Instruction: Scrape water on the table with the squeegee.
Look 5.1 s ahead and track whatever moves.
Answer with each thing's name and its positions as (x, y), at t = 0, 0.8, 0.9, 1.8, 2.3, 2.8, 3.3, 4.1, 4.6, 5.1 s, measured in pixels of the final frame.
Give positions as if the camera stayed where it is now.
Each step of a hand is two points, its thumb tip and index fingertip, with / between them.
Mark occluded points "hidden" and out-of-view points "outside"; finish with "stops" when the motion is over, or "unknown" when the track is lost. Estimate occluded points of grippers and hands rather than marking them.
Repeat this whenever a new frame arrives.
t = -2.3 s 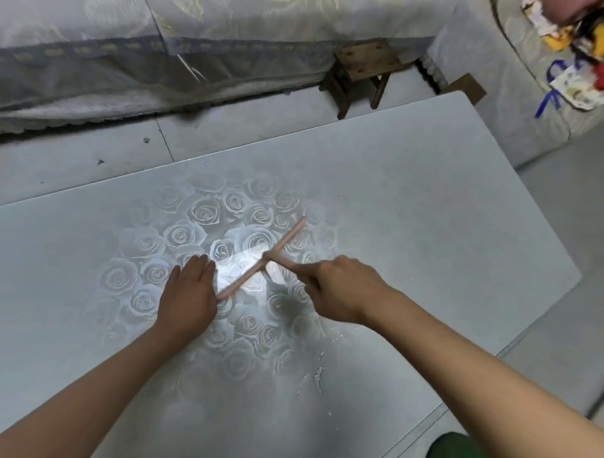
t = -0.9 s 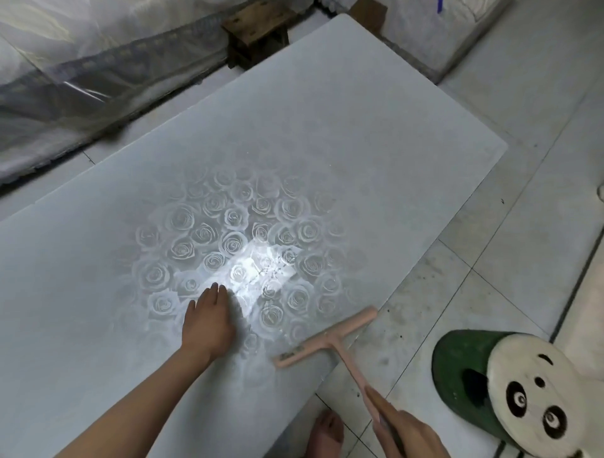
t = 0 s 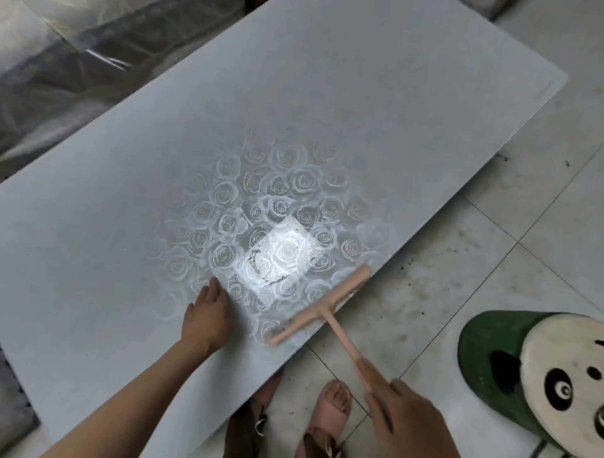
pink squeegee: (336, 328) (358, 274) (391, 273) (395, 204) (351, 178) (330, 188) (364, 153) (399, 96) (344, 136) (318, 164)
left hand: (218, 313)/(219, 281) (235, 308)/(233, 277) (252, 307)/(251, 284) (291, 280)/(284, 282) (303, 273)/(278, 271) (310, 288)/(280, 279) (368, 259)/(333, 259) (375, 222)/(364, 223) (345, 241)/(318, 250) (334, 257)/(310, 260)
right hand: (347, 387)/(348, 331) (400, 338)/(383, 299) (434, 329)/(415, 295) (462, 217)/(435, 202) (398, 172)/(375, 160) (372, 172)/(343, 173) (401, 138)/(373, 140) (440, 75)/(415, 78) (381, 103)/(355, 114) (349, 132)/(323, 143)

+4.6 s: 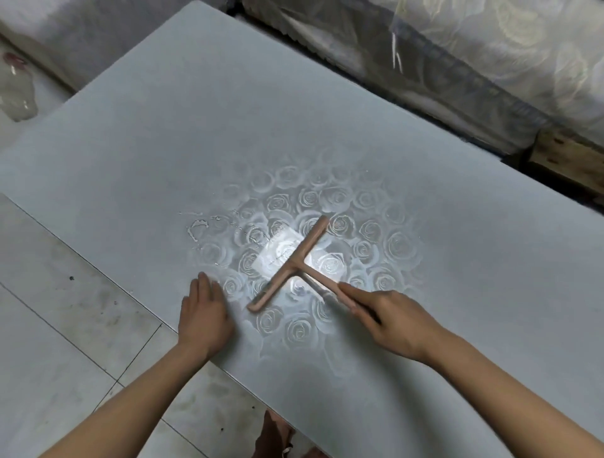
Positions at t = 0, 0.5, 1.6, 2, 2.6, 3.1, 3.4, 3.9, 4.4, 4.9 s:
pink squeegee: (312, 274) (274, 253) (426, 409) outside outside outside (349, 372) (275, 314) (238, 282) (208, 289)
left hand: (223, 306)/(214, 281) (206, 299)/(206, 276) (284, 399)/(280, 350) outside/(332, 424) (309, 457)/(320, 410) (260, 409)/(234, 380) (248, 393)/(237, 393) (219, 367)/(224, 368) (190, 351)/(191, 358) (147, 357)/(150, 341)
right hand: (363, 309)/(345, 281) (316, 278)/(299, 253) outside/(475, 444) outside outside outside (387, 424)/(372, 380) (298, 346)/(289, 320) (254, 313)/(251, 290) (214, 320)/(220, 292)

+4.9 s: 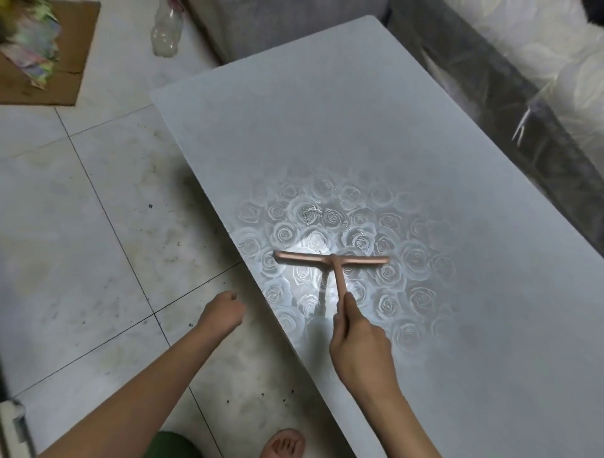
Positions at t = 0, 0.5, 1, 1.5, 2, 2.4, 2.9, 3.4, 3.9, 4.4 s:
pink squeegee: (340, 279) (241, 283) (268, 231) (259, 227) (283, 217) (292, 224) (308, 211) (289, 228) (283, 231) (252, 249)
left hand: (234, 310)/(233, 296) (251, 281)/(261, 294) (227, 274)/(234, 272) (217, 280)/(219, 266) (214, 276)/(221, 266) (209, 261)/(214, 227) (220, 213)/(251, 191) (222, 192)/(246, 193) (225, 189)/(240, 193) (224, 182)/(252, 194)
right hand: (342, 309)/(345, 284) (253, 332)/(254, 293) (303, 218)/(294, 216) (294, 207)/(298, 208) (318, 199)/(319, 201) (334, 256)/(324, 241) (318, 261)/(322, 241) (250, 257)/(270, 255) (247, 262)/(266, 259) (200, 266)/(214, 274)

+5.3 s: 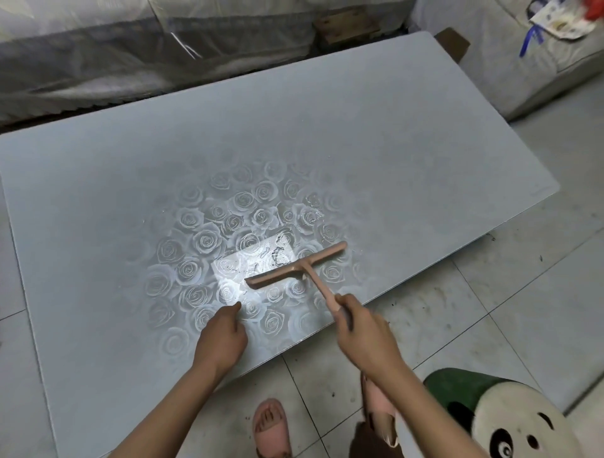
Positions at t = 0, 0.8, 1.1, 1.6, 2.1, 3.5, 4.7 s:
pink squeegee: (315, 280) (382, 215) (370, 201) (376, 186) (394, 126) (449, 116) (520, 132)
left hand: (237, 319)/(241, 301) (314, 294)/(300, 294) (312, 290)/(291, 291) (314, 285)/(298, 289) (335, 225)/(323, 224) (408, 184)/(385, 181) (456, 196)/(438, 188)
right hand: (345, 309)/(341, 298) (413, 208)/(397, 208) (406, 183)/(392, 187) (413, 167)/(398, 171) (435, 104)/(414, 116) (481, 100)/(466, 104) (577, 134)/(551, 127)

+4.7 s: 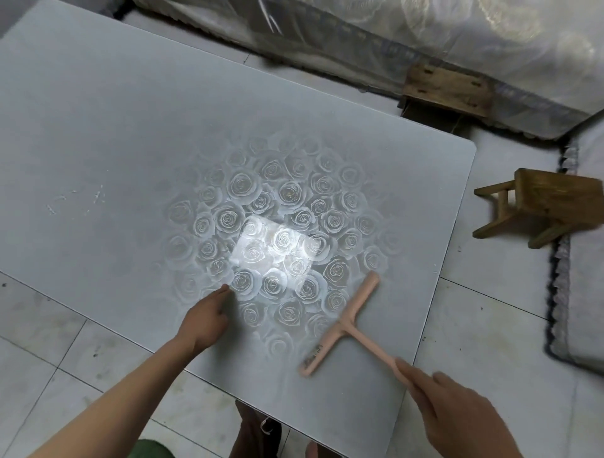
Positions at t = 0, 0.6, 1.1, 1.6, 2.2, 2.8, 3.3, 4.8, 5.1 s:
pink squeegee: (362, 339) (280, 307) (194, 252) (89, 212) (38, 205) (221, 230) (433, 243) (412, 204) (335, 183)
left hand: (217, 314)/(232, 293) (155, 313)/(158, 297) (109, 302)/(115, 282) (70, 302)/(52, 292) (50, 297)/(44, 294) (143, 283)/(139, 271) (285, 271)/(277, 270) (294, 267)/(297, 269) (293, 257)/(298, 261)
right hand: (414, 429)/(395, 379) (320, 344)/(301, 309) (218, 274)/(215, 258) (108, 220)/(115, 223) (53, 216)/(69, 216) (252, 266)/(247, 238) (482, 279)/(465, 246) (457, 218)/(433, 196) (373, 195)/(353, 178)

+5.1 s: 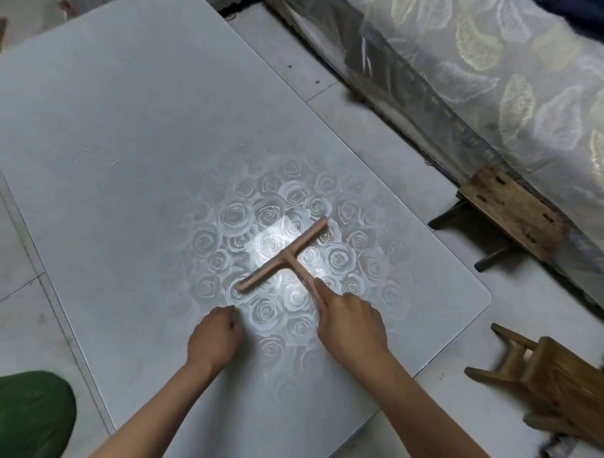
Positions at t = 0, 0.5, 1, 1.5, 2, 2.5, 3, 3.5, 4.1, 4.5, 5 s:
pink squeegee: (300, 271) (467, 338) (495, 314) (409, 242) (304, 224) (256, 228) (242, 239) (208, 244) (220, 200) (311, 167) (303, 134)
left hand: (230, 317)/(236, 321) (302, 306)/(297, 288) (309, 310)/(296, 297) (296, 302)/(292, 286) (253, 292)/(213, 274) (234, 300)/(177, 280) (215, 299)/(176, 284) (192, 316)/(168, 288) (199, 285)/(161, 286) (229, 255)/(197, 244) (259, 219)/(223, 215)
right hand: (330, 306)/(322, 275) (509, 404)/(500, 365) (542, 350)/(520, 314) (452, 268)/(431, 245) (341, 233)/(321, 221) (291, 249)/(268, 228) (269, 260)/(242, 234) (238, 269)/(215, 241) (246, 216)/(227, 199) (344, 194)/(326, 174) (347, 140)/(327, 127)

